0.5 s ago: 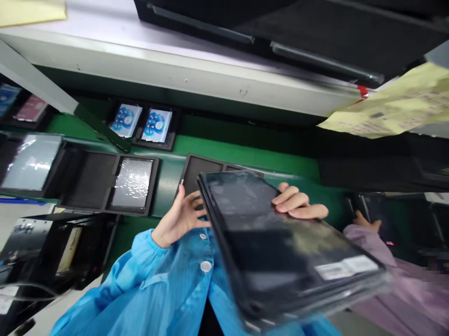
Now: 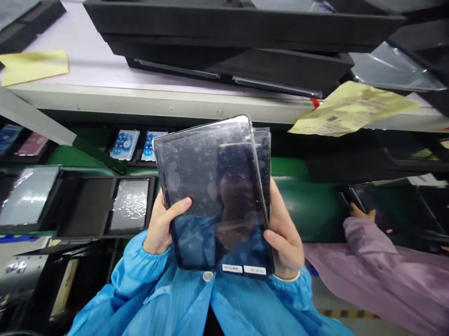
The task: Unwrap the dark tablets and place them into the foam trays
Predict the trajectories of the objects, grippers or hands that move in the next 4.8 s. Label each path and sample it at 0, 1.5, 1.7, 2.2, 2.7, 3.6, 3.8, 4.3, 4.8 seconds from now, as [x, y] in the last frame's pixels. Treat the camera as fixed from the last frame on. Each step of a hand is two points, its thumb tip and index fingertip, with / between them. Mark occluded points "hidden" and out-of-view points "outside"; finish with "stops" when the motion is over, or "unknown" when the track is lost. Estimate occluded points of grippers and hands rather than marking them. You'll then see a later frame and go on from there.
dark tablet in plastic film: [210, 198] [226, 195] [226, 196] [186, 198] [202, 188] [206, 181] [206, 182] [200, 190] [238, 183]
dark tablet in plastic film: hidden [239, 203] [238, 203] [247, 202] [238, 195] [240, 190] [239, 191] [240, 197] [280, 192]
black two-slot foam tray: [218, 197] [218, 197] [218, 197] [218, 197] [218, 197] [218, 197] [218, 197] [220, 198] [262, 196]
left hand: [191, 198]/[182, 184] [202, 193]/[191, 175] [204, 192]/[195, 175] [183, 192]/[177, 187] [192, 207]/[196, 194] [189, 220]/[198, 203] [189, 220]/[198, 203] [183, 205]/[181, 193] [203, 192]/[208, 182]

